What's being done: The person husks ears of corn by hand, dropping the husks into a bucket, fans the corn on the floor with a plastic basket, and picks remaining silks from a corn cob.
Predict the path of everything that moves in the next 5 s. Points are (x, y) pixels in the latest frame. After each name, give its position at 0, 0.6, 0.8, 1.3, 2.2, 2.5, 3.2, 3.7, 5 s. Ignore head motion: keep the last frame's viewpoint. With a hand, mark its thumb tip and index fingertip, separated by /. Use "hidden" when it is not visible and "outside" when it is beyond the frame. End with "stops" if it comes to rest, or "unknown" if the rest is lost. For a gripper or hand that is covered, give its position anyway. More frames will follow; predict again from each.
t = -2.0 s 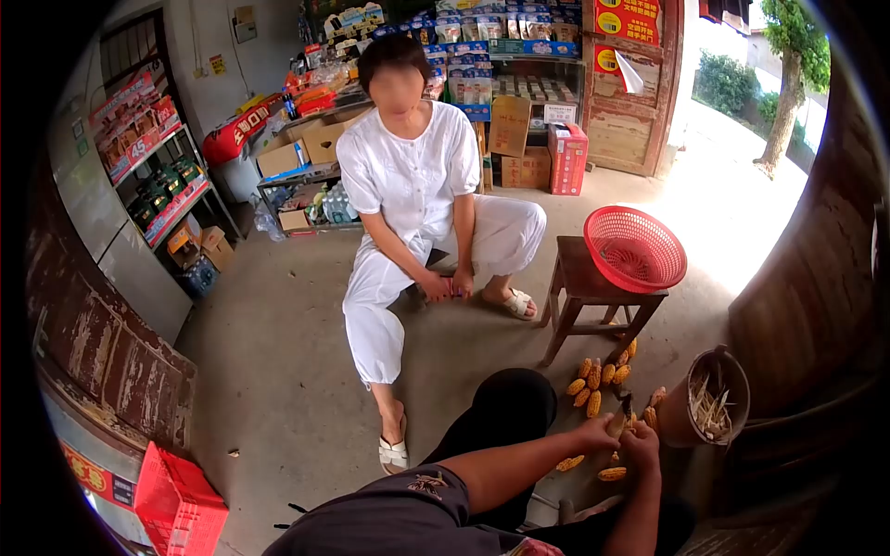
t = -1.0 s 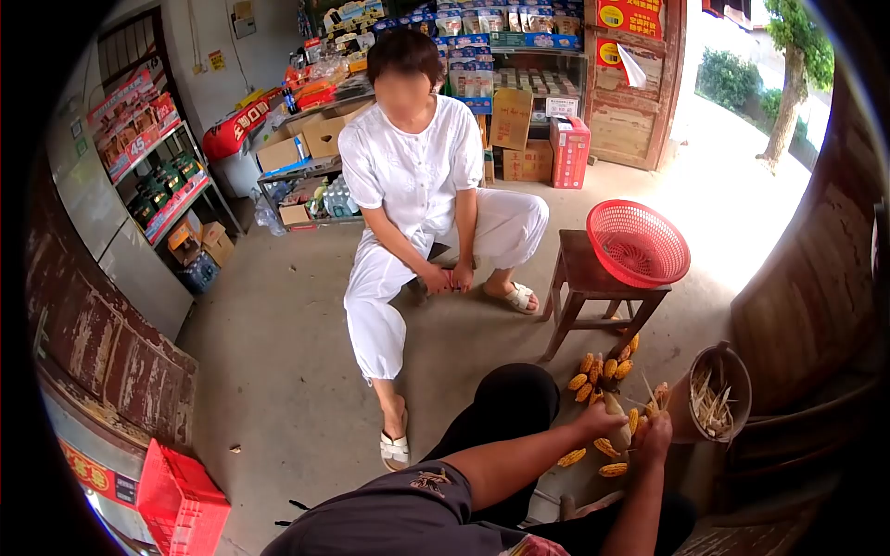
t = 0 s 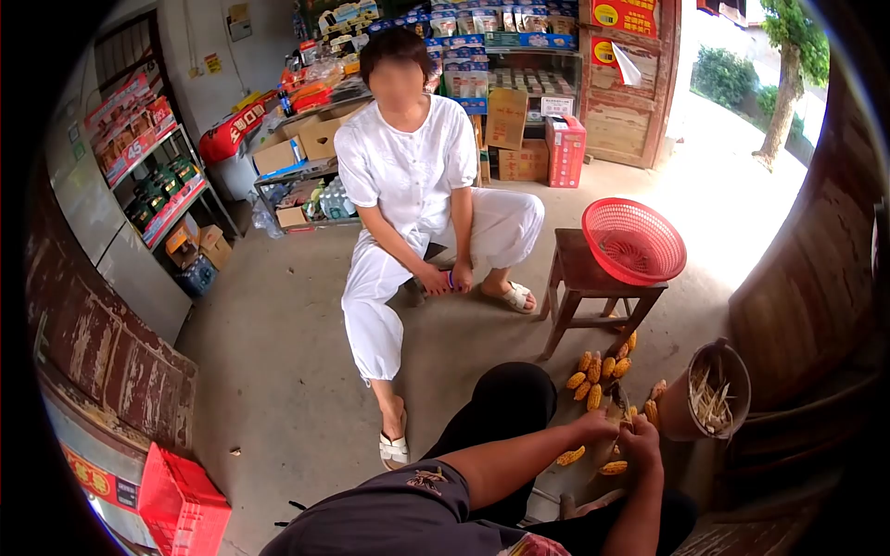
bunch of dry corn husk strips: (630, 416) (633, 412) (633, 412) (643, 412) (632, 414) (629, 417) (636, 409) (663, 407) (632, 411)
left hand: (618, 430)/(620, 421) (622, 435)/(626, 416) (621, 436)/(625, 417) (618, 418)/(616, 409) (617, 430)/(619, 420) (617, 431)/(619, 420) (622, 435)/(626, 419) (621, 412)/(618, 406) (619, 432)/(625, 426)
right hand: (622, 427)/(621, 429) (626, 422)/(622, 415) (631, 421)/(627, 419) (646, 416)/(644, 419) (623, 424)/(622, 427) (617, 432)/(617, 432) (633, 421)/(630, 423) (657, 413)/(654, 416) (622, 426)/(617, 421)

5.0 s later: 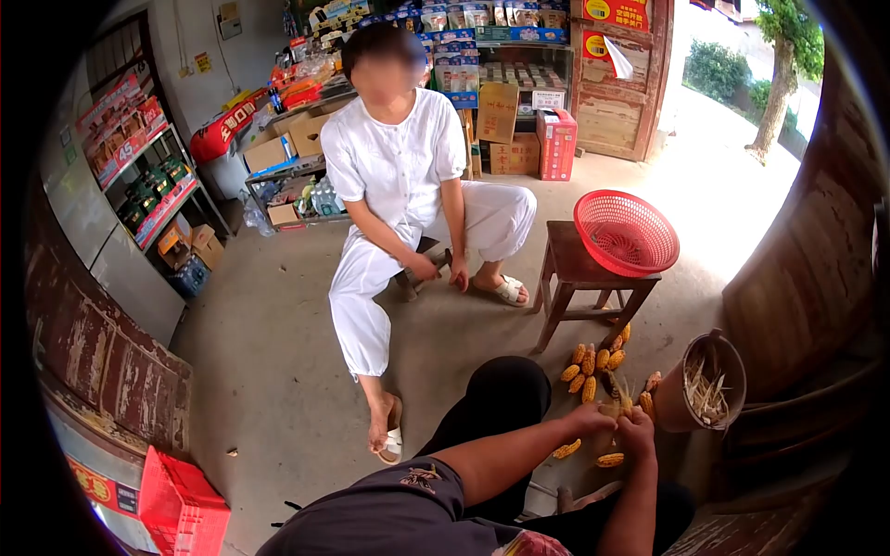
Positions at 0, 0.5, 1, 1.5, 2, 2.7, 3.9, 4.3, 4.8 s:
bunch of dry corn husk strips: (627, 403) (638, 400) (656, 399) (627, 398) (624, 402) (629, 399) (668, 400) (630, 398) (627, 398)
left hand: (615, 424)/(620, 418) (616, 422)/(620, 412) (615, 408)/(616, 402) (612, 416)/(614, 407) (611, 427)/(613, 417) (616, 424)/(621, 411) (615, 412)/(619, 408) (612, 410)/(618, 400) (611, 421)/(614, 412)
right hand: (618, 418)/(612, 413) (630, 414)/(626, 412) (644, 408)/(644, 413) (618, 411)/(617, 415) (615, 423)/(612, 419) (621, 412)/(617, 409) (667, 406)/(663, 408) (621, 408)/(616, 412) (617, 419)/(616, 415)

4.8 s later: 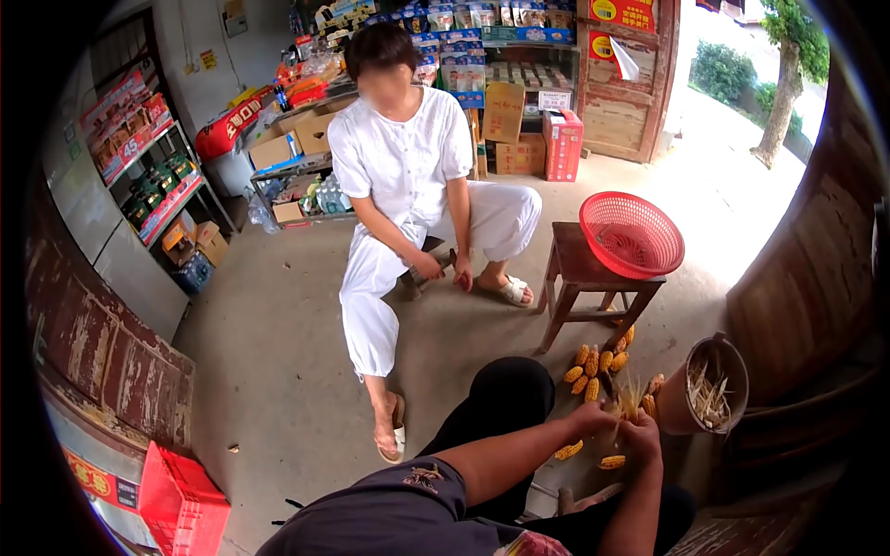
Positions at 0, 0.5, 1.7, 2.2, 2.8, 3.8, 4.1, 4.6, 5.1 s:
ear of corn in pale husk with dark silk: (609, 411) (611, 410) (603, 410) (598, 410) (653, 392) (675, 357) (671, 345) (667, 341) (674, 354)
bunch of dry corn husk strips: (630, 400) (631, 403) (644, 404) (653, 402) (737, 376) (702, 399) hidden hidden hidden
left hand: (613, 424)/(616, 415) (618, 426)/(624, 418) (610, 412)/(612, 402) (612, 407)/(611, 397) (663, 376)/(666, 364) (682, 354)/(681, 346) (672, 335)/(678, 327) (658, 340)/(670, 326) (671, 366)/(675, 360)
right hand: (619, 421)/(618, 418) (623, 419)/(619, 413) (632, 414)/(629, 418) (643, 404)/(638, 407) (743, 377)/(730, 377) (710, 386)/(714, 396) (723, 365)/(735, 362) (666, 362)/(669, 355) (670, 376)/(684, 368)

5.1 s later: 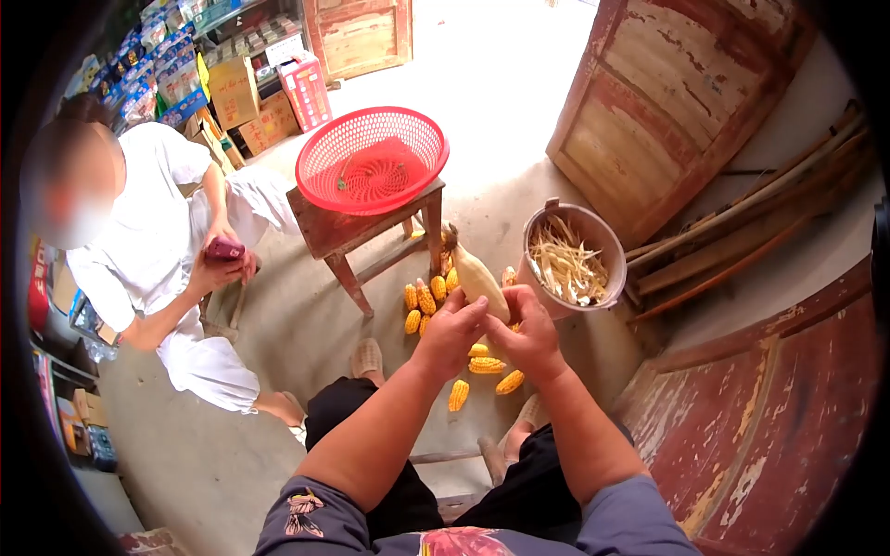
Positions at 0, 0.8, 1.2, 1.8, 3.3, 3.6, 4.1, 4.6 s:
ear of corn in pale husk with dark silk: (478, 284) (467, 295) (484, 311) (481, 324) (483, 329) stops
left hand: (481, 301)/(487, 286) (468, 304)/(471, 291) (497, 330)/(480, 305) (496, 345)/(480, 318) (499, 350)/(483, 323) stops
right hand: (486, 316)/(502, 295) (492, 317)/(489, 317) (503, 325)/(502, 317) (501, 337)/(504, 331) (501, 334)/(505, 329) (504, 334)/(508, 333) (504, 327)/(508, 323) (506, 329)/(510, 324)

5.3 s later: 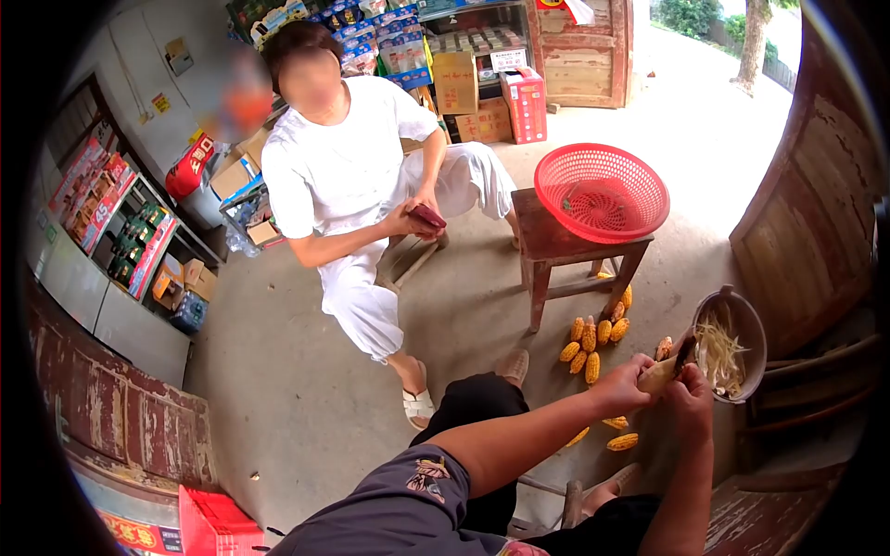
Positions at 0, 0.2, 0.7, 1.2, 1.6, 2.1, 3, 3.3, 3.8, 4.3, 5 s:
left hand: (652, 398)/(655, 369) (651, 399)/(654, 370) (659, 403)/(660, 378) (658, 394)/(660, 377) (661, 383)/(665, 375) (660, 378)/(657, 361) (656, 370)/(665, 364) (651, 380)/(662, 359) (645, 395)/(662, 368) (661, 397)/(671, 367) (666, 379)/(668, 356)
right hand: (671, 384)/(677, 383) (671, 384)/(675, 380) (674, 385)/(674, 376) (668, 391)/(670, 381) (670, 390)/(671, 389) (666, 386)/(664, 383) (670, 384)/(669, 383) (667, 384)/(669, 384) (665, 392)/(664, 387) (673, 381)/(677, 385) (693, 364)/(691, 366)

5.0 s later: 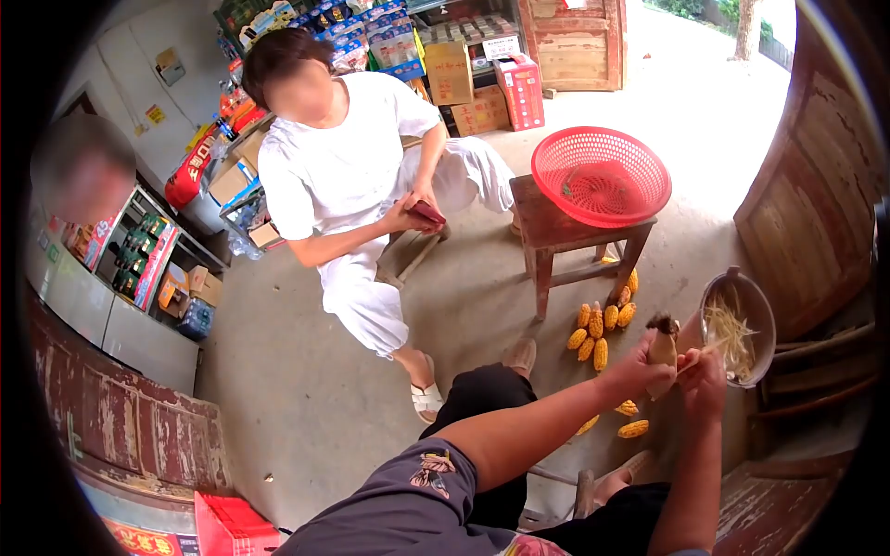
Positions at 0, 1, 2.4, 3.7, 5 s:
ear of corn in pale husk with dark silk: (662, 357) (657, 353) (652, 344) (658, 344) (645, 351)
thin dry corn husk strips: (699, 354) (691, 359) (706, 336) (684, 347) (706, 340)
left hand: (674, 369)/(676, 345) (653, 368)/(665, 338) (658, 335)/(657, 328) (661, 361)/(659, 334) (657, 340)/(650, 330)
right hand: (701, 351)/(699, 353) (674, 362)/(672, 354) (706, 346)/(707, 349) (668, 365)/(667, 360) (703, 348)/(702, 348)

